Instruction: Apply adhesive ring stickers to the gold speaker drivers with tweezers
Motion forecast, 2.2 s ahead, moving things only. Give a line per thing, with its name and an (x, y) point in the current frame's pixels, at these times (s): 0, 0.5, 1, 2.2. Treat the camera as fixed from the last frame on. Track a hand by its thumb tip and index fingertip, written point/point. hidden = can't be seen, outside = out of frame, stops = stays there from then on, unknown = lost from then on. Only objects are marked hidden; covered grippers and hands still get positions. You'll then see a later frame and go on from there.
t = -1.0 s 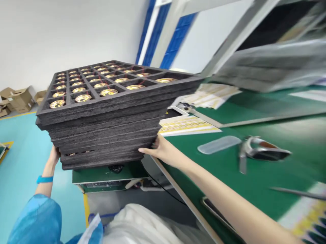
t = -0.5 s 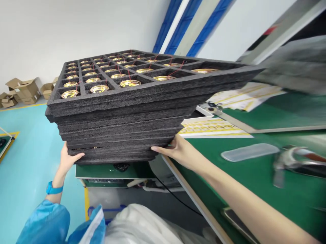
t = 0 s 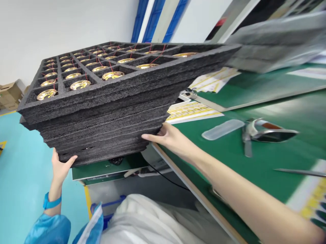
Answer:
stack of black foam trays: (104, 108) (106, 107) (112, 110) (104, 107)
left hand: (75, 154)/(63, 144) (76, 147)/(63, 141) (72, 150)/(48, 139) (71, 154)/(62, 146)
right hand: (140, 134)/(144, 125) (142, 126)/(145, 112) (156, 131)/(154, 112) (139, 147)/(146, 133)

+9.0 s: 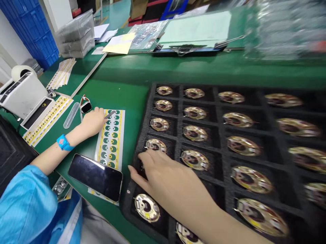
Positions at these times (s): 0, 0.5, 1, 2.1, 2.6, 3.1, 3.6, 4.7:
black foam tray of drivers: (232, 163) (206, 133) stops
metal tweezers: (108, 115) (101, 106) (103, 115) (103, 112) (104, 114) (104, 114) (103, 112) (99, 105)
black smartphone: (96, 177) (89, 173) (97, 174) stops
gold speaker driver: (164, 90) (164, 90) (164, 90) (123, 120) (120, 126) (120, 125) (123, 124) (127, 120)
left hand: (106, 120)/(103, 115) (104, 106)/(100, 107) (109, 109)/(106, 115) (111, 119)/(109, 119) (112, 122)/(109, 124) (113, 122)/(110, 123) (109, 116)/(108, 120) (102, 107)/(101, 110)
right hand: (135, 159)/(142, 168) (89, 190)/(90, 163) (151, 114)/(145, 114) (121, 120)/(115, 121) (122, 126)/(114, 127) (122, 126)/(115, 126) (123, 125)/(115, 123) (122, 124)/(119, 119)

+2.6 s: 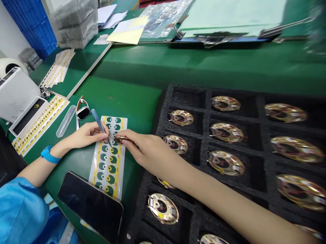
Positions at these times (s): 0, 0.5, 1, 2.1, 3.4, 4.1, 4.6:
metal tweezers: (101, 127) (102, 127) (100, 127) (94, 119) (89, 117) stops
gold speaker driver: (121, 140) (121, 139) (125, 138) (130, 140) (126, 141) (126, 140) (128, 143)
yellow adhesive ring sticker: hidden hidden hidden (114, 142) (108, 137) (109, 138) (113, 140)
left hand: (111, 138)/(108, 137) (113, 138)/(109, 137) (108, 133)/(106, 133) (99, 120)/(98, 122) (94, 116)/(94, 117) (94, 117)/(94, 117) (96, 118)/(96, 119)
right hand: (123, 140)/(113, 140) (124, 140)/(115, 139) (124, 140)/(115, 135) (123, 144)/(120, 135) (120, 142)/(115, 137) (119, 147)/(115, 136) (117, 152)/(117, 140)

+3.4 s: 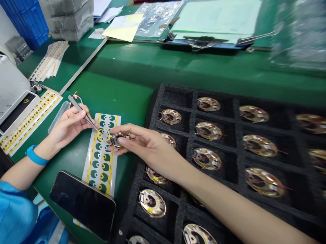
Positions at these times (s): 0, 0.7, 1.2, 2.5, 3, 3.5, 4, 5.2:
metal tweezers: (84, 114) (84, 114) (85, 115) (87, 119) (87, 120) (86, 122) (87, 124) (80, 123)
gold speaker driver: (120, 140) (119, 138) (121, 141) (113, 143) (114, 142) (115, 141) (116, 142) (122, 148)
yellow adhesive ring sticker: (103, 136) (104, 136) (107, 139) (111, 142) (112, 141) (114, 141) (115, 141) (120, 147)
left hand: (88, 113)/(88, 115) (88, 114)/(88, 115) (91, 116)/(90, 116) (103, 127)/(99, 125) (103, 130)/(100, 128) (104, 131)/(102, 131) (104, 133)/(105, 134) (97, 130)/(97, 126)
right hand: (114, 141)/(109, 136) (114, 145)/(109, 134) (111, 150)/(111, 138) (111, 154)/(108, 136) (113, 151)/(108, 136) (113, 147)/(108, 136) (111, 147)/(110, 137) (117, 148)/(115, 139)

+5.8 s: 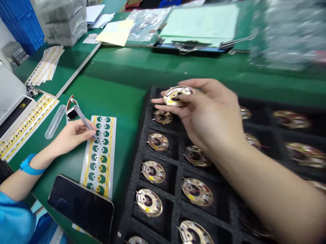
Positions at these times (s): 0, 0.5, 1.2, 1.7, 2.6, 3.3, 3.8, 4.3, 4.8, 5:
metal tweezers: (85, 122) (83, 120) (85, 124) (92, 135) (90, 139) (77, 121) stops
gold speaker driver: (178, 96) (169, 94) (167, 99) stops
gold speaker driver: (163, 117) (163, 117) (157, 118) (158, 119) (111, 148) (112, 143) (114, 143) (114, 145) (113, 147) (113, 148)
yellow adhesive ring sticker: (176, 96) (169, 94) (167, 99) stops
yellow adhesive ring sticker: hidden hidden hidden hidden (97, 163) (97, 143) stops
left hand: (99, 134)/(96, 132) (97, 132)/(95, 130) (97, 136)/(95, 134) (98, 146)/(99, 144) (97, 155)/(96, 154) (81, 122)/(82, 123) (81, 120)/(81, 121) (82, 120)/(82, 121) stops
right hand: (173, 97)/(180, 89) (171, 96)/(165, 83) (155, 116)/(159, 117) (156, 119)/(157, 111) (107, 148)/(102, 138) (111, 147)/(103, 132) (108, 147)/(105, 135) (109, 142)/(108, 137) (107, 155)/(104, 142) (106, 156)/(105, 144)

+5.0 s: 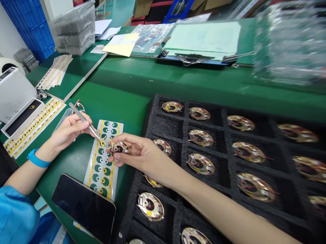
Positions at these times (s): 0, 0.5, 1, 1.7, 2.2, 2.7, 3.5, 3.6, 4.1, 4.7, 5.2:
metal tweezers: (85, 121) (87, 124) (91, 126) (92, 127) (92, 127) (92, 127) (93, 127) (92, 127) (94, 130) (94, 130) (95, 133)
gold speaker driver: (119, 149) (121, 149) (114, 150) (112, 154) (113, 153) (112, 152) (111, 151) (111, 151) (113, 153) stops
yellow adhesive ring sticker: (103, 144) (108, 146) (112, 150) (111, 153) (111, 153) (111, 152) (111, 151) (111, 151) (112, 152) (112, 153) (115, 153)
left hand: (92, 124)/(90, 125) (94, 127)/(94, 127) (103, 134)/(99, 133) (108, 139)/(101, 136) (108, 138)/(102, 137) (104, 137)/(102, 136) (104, 138)/(104, 138) (104, 137)/(104, 139) (108, 141)/(106, 143) (105, 141)/(106, 143) (107, 144)/(109, 144)
right hand: (111, 157)/(110, 146) (110, 152)/(108, 146) (112, 155)/(105, 142) (113, 161)/(103, 144) (113, 161)/(102, 144) (113, 161)/(102, 143) (111, 157)/(102, 142) (110, 156)/(103, 143) (111, 155)/(105, 146) (112, 157)/(107, 147) (108, 155)/(108, 148)

